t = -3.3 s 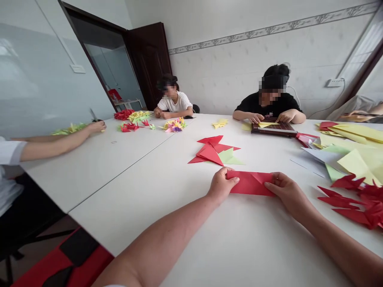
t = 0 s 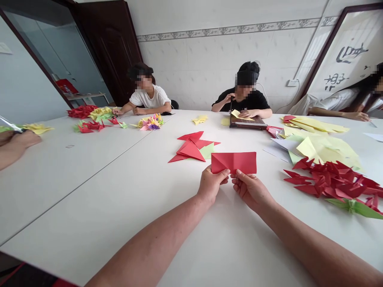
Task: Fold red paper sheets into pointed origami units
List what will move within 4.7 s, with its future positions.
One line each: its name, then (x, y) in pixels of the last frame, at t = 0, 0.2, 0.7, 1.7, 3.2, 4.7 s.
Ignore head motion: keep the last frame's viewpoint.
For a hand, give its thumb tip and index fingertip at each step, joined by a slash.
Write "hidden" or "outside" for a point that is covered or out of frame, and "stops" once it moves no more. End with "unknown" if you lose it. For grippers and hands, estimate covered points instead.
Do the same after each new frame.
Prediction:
red folded rectangular paper: (234, 163) (235, 163) (252, 153) (233, 183) (236, 170) (237, 168)
left hand: (231, 169)/(227, 168) (233, 172)/(228, 167) (206, 158)/(204, 157) (230, 176)/(228, 181) (220, 167)/(215, 153) (231, 175)/(228, 173)
right hand: (236, 169)/(236, 174) (237, 169)/(237, 173) (252, 160)/(253, 164) (246, 163)/(246, 155) (249, 163)/(248, 168) (250, 161)/(251, 167)

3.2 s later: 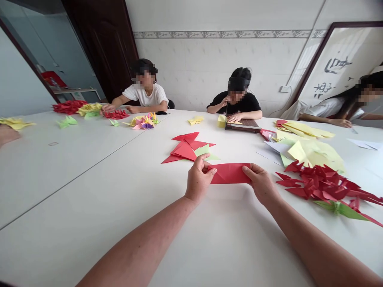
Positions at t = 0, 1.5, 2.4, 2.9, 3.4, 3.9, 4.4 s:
red folded rectangular paper: (230, 173) (231, 171) (224, 177) (222, 181) (228, 173) (230, 169) (227, 172)
left hand: (215, 169)/(211, 155) (225, 178)/(223, 176) (224, 165)/(227, 181) (222, 172)/(221, 176) (222, 176)/(212, 153) (227, 177)/(224, 169) (225, 174)/(226, 176)
right hand: (243, 166)/(242, 171) (245, 164)/(246, 169) (238, 184)/(232, 190) (233, 172)/(232, 179) (234, 173)/(236, 179) (239, 174)/(241, 180) (235, 174)/(235, 170)

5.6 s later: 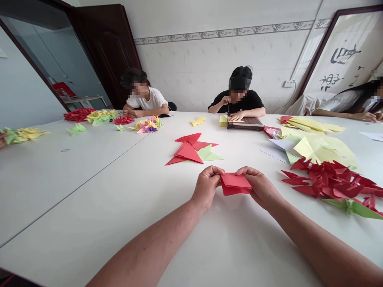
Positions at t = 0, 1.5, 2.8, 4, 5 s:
red folded rectangular paper: (236, 183) (232, 182) (232, 183) (229, 177) (211, 173)
left hand: (223, 176)/(223, 175) (228, 176)/(227, 178) (229, 175)/(227, 177) (225, 168)/(223, 174) (206, 158)/(204, 165)
right hand: (239, 176)/(238, 175) (237, 171)/(240, 178) (238, 172)/(239, 176) (229, 164)/(231, 171) (229, 170)/(229, 173)

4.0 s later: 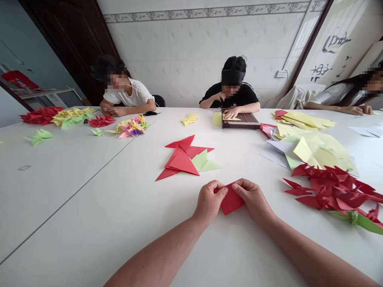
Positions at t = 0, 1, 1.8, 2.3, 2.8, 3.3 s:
red folded rectangular paper: (231, 199) (211, 194) (229, 187) (225, 187) (224, 187) (220, 181)
left hand: (226, 187)/(224, 194) (203, 177)/(202, 185) (222, 183)/(221, 186) (218, 177)/(210, 188) (216, 177)/(212, 186) (211, 174)/(210, 181)
right hand: (231, 184)/(232, 190) (232, 193)/(231, 193) (243, 179)/(229, 179) (230, 192)/(227, 180) (231, 192)/(227, 181) (233, 188)/(233, 176)

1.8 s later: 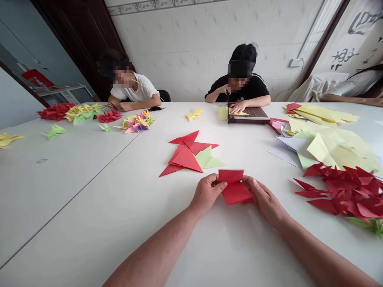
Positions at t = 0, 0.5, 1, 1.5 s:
red folded rectangular paper: (234, 187) (230, 186) (229, 186) (224, 180)
left hand: (227, 182)/(226, 185) (222, 176)/(214, 187) (220, 175)/(216, 185) (215, 172)/(214, 179)
right hand: (249, 179)/(234, 178) (235, 192)/(232, 179) (236, 192)/(232, 180) (239, 187)/(238, 175)

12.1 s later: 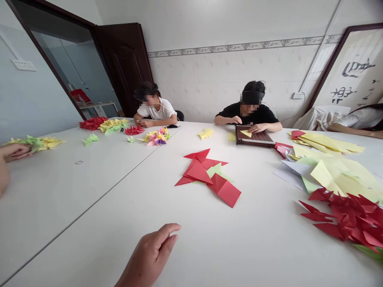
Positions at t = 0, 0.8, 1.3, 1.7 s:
left hand: (175, 238)/(179, 234) (195, 234)/(203, 212) (217, 190)/(230, 184) (229, 190)/(228, 193)

